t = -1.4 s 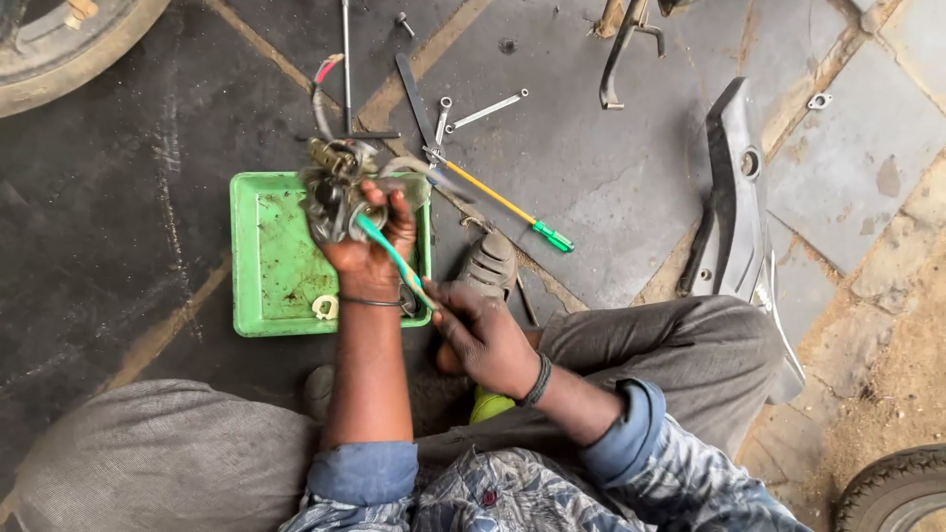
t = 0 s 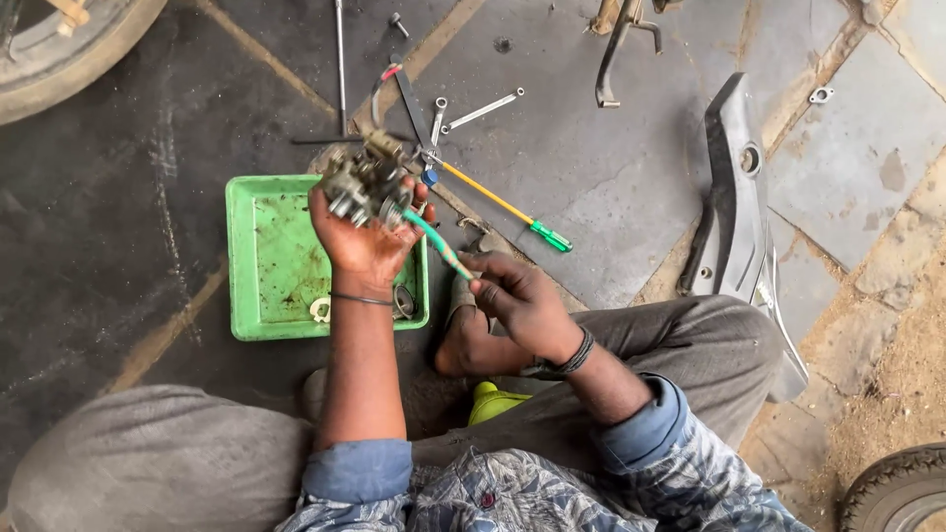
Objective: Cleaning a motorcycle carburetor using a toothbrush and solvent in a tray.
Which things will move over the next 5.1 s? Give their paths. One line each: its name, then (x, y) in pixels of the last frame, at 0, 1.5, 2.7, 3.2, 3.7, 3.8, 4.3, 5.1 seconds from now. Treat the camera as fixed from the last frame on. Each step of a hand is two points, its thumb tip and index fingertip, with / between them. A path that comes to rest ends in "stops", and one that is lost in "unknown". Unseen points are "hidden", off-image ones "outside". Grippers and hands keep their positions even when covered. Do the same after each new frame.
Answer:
metal carburetor with hoses: (370, 183) (368, 192) (284, 206) (300, 192) (338, 175) (337, 175) (359, 173) (398, 193)
green toothbrush: (440, 245) (418, 264) (428, 304) (459, 266) (437, 202) (433, 199) (394, 219) (432, 217)
left hand: (318, 179)/(383, 161) (296, 175)/(327, 165) (231, 214)/(271, 177) (244, 192)/(287, 162) (290, 165)/(328, 148) (288, 166)/(328, 145) (315, 166)/(353, 155) (360, 172)/(379, 172)
right hand: (471, 290)/(458, 269) (465, 296)/(450, 268) (443, 302)/(448, 305) (487, 271)/(468, 263) (492, 250)/(479, 219) (482, 255)/(470, 224) (462, 255)/(431, 235) (485, 230)/(467, 223)

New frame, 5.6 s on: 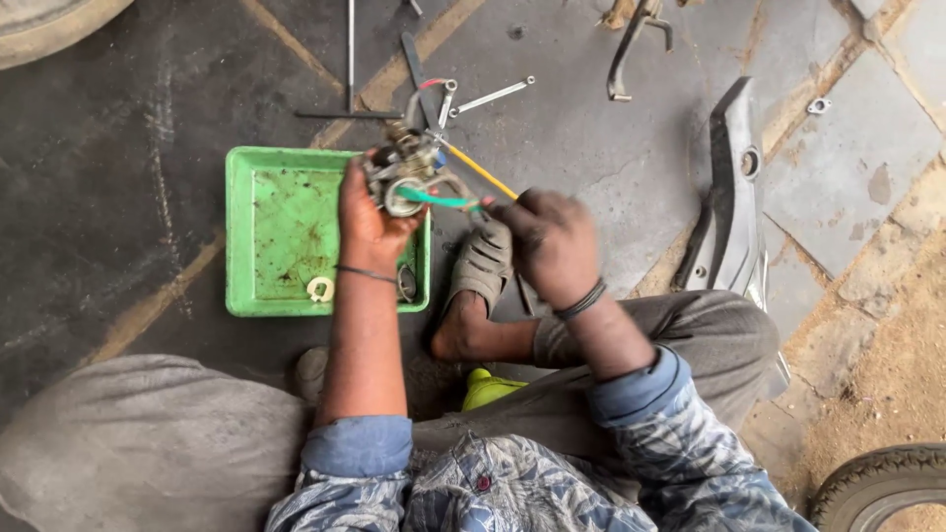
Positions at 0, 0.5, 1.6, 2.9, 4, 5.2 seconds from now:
metal carburetor with hoses: (405, 171) (387, 164) (412, 169) (386, 175) (377, 179) (408, 183)
green toothbrush: (445, 201) (408, 259) (459, 204) (418, 232) (437, 234) (455, 217)
left hand: (358, 154)/(388, 152) (359, 166)/(397, 153) (373, 164)/(397, 155) (335, 190)/(387, 135) (328, 200)/(368, 140) (355, 175)/(405, 158)
right hand: (501, 220)/(488, 213) (428, 294)/(423, 281) (510, 252)/(480, 213) (438, 284)/(431, 262) (483, 283)/(474, 245) (496, 274)/(482, 228)

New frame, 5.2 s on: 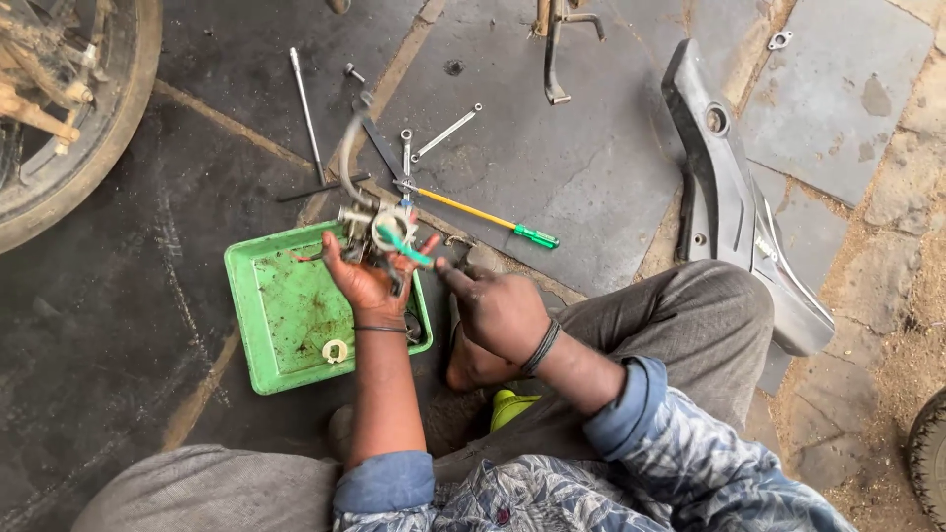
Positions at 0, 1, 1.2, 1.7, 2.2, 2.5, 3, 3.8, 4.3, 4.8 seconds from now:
metal carburetor with hoses: (375, 232) (438, 223) (452, 213) (450, 215) (448, 218) (410, 228) (419, 243) (422, 248) (411, 255) (433, 267)
green toothbrush: (414, 254) (469, 189) (485, 173) (480, 184) (500, 177) (460, 197) (459, 276) (465, 280) (464, 293) (472, 298)
left hand: (323, 238)/(368, 210) (382, 218)/(409, 186) (403, 244)/(403, 174) (401, 240)/(421, 174) (398, 238)/(406, 184) (352, 230)/(384, 190) (387, 238)/(394, 204) (412, 243)/(413, 213) (407, 241)/(406, 213) (436, 251)/(431, 222)
right hand: (466, 297)/(442, 258) (436, 268)/(453, 209) (444, 252)/(466, 206) (439, 254)/(470, 213) (448, 254)/(470, 220) (484, 256)/(484, 217) (498, 302)/(481, 272) (500, 295)/(487, 275) (499, 303)/(497, 291) (494, 313)/(489, 299)

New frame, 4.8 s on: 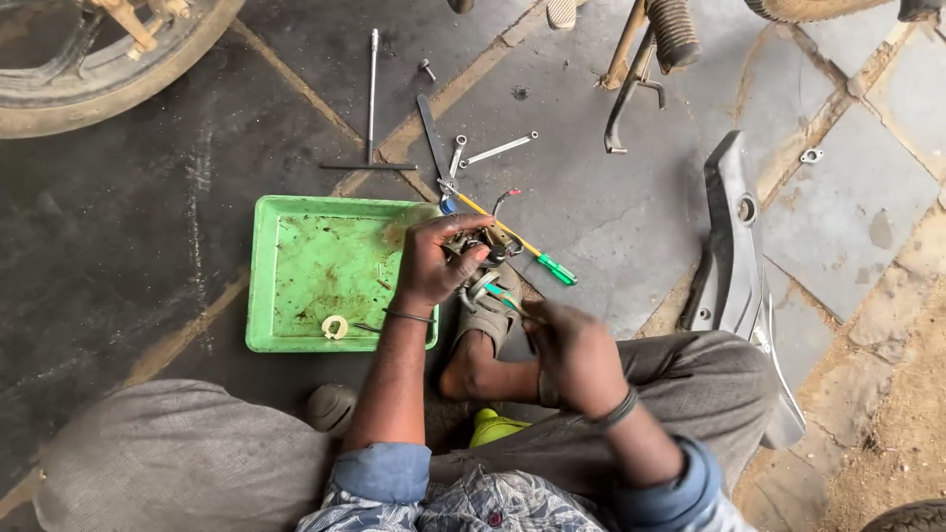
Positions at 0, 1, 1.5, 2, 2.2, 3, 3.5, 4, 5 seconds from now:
metal carburetor with hoses: (479, 263) (421, 249) (455, 259) (459, 260) (456, 257) (437, 244) (456, 257) (406, 244) (427, 241)
green toothbrush: (510, 301) (473, 310) (479, 309) (477, 303) (476, 312) (474, 317) (479, 322) (470, 334) (459, 299)
left hand: (488, 248)/(487, 219) (415, 231)/(429, 202) (449, 253)/(458, 219) (445, 252)/(451, 218) (448, 258)/(456, 220) (419, 248)/(432, 208) (435, 252)/(446, 219) (345, 248)/(393, 195) (398, 234)/(416, 200)
right hand: (528, 321)/(526, 306) (509, 346)/(506, 331) (491, 334)/(494, 318) (490, 330)/(492, 314) (490, 342)/(491, 327) (497, 355)/(484, 347) (494, 362)/(490, 347) (508, 375)/(495, 372) (493, 371)/(476, 311)

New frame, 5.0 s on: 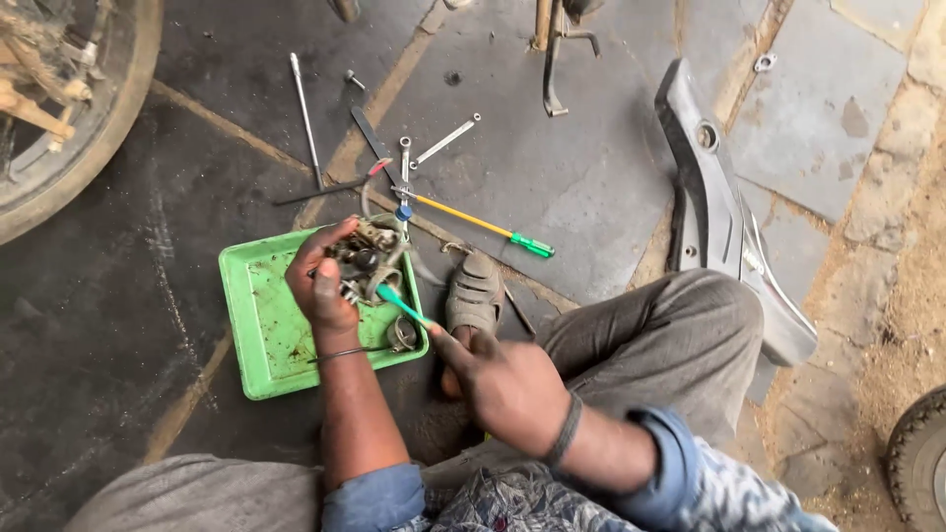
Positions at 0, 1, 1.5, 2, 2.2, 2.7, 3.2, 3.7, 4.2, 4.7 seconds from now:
metal carburetor with hoses: (368, 262) (360, 261) (359, 257) (343, 259) (350, 249) (351, 251) (359, 252) (368, 255) (376, 260) (380, 255)
green toothbrush: (411, 312) (404, 313) (391, 304) (372, 320) (376, 316) (396, 288) (431, 258) (430, 284) (436, 283) (437, 273)
left hand: (332, 263)/(350, 223) (322, 264)/(341, 223) (302, 269)/(330, 224) (266, 280)/(298, 229) (273, 277)/(298, 229) (274, 234)/(323, 215) (296, 223)/(332, 215) (303, 245)/(335, 212) (367, 237)/(362, 217) (367, 236)/(360, 220)
right hand: (460, 375)/(430, 320) (449, 374)/(421, 323) (431, 368)/(402, 314) (405, 372)/(392, 341) (397, 374)/(384, 351) (463, 332)/(425, 298) (505, 269)/(466, 255) (490, 324)/(457, 297) (491, 313)/(458, 290) (487, 300)/(459, 282)

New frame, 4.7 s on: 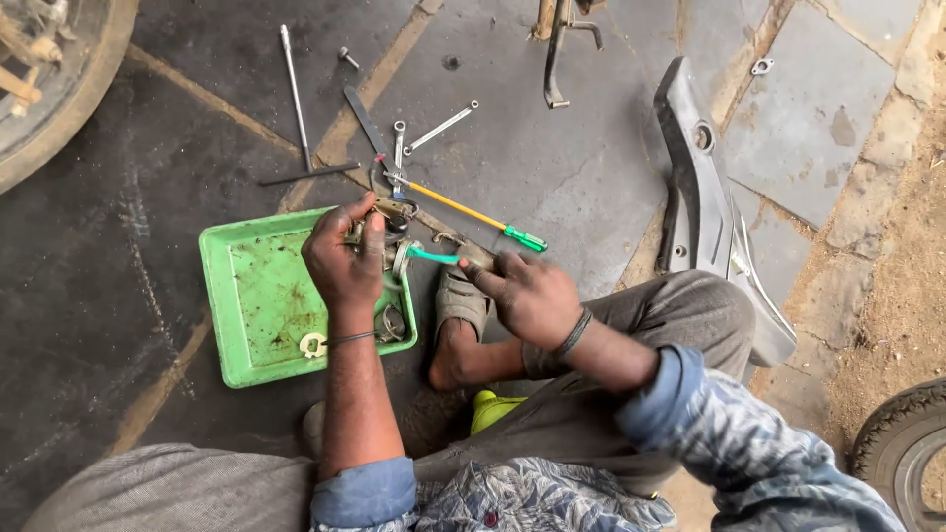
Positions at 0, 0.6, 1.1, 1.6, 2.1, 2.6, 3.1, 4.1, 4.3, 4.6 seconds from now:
metal carburetor with hoses: (387, 236) (390, 240) (369, 239) (338, 235) (346, 238) (344, 232) (330, 224) (368, 230) stops
green toothbrush: (443, 259) (440, 274) (423, 309) (442, 273) (415, 285) (426, 272) (443, 254) (429, 258) (421, 264) (424, 268)
left hand: (376, 215)/(368, 198) (381, 214)/(374, 201) (343, 223)/(347, 201) (259, 249)/(301, 199) (284, 267)/(310, 207) (257, 234)/(310, 197) (232, 215)/(305, 192) (336, 199)/(344, 190) (319, 204)/(335, 191) (323, 208)/(335, 192)
right hand: (492, 290)/(465, 270) (481, 301)/(454, 279) (460, 319)/(444, 299) (482, 310)/(464, 274) (460, 326)/(442, 288) (469, 304)/(452, 271) (479, 304)/(462, 258) (478, 302)/(459, 278) (470, 294)/(453, 263) (464, 299)/(446, 271)

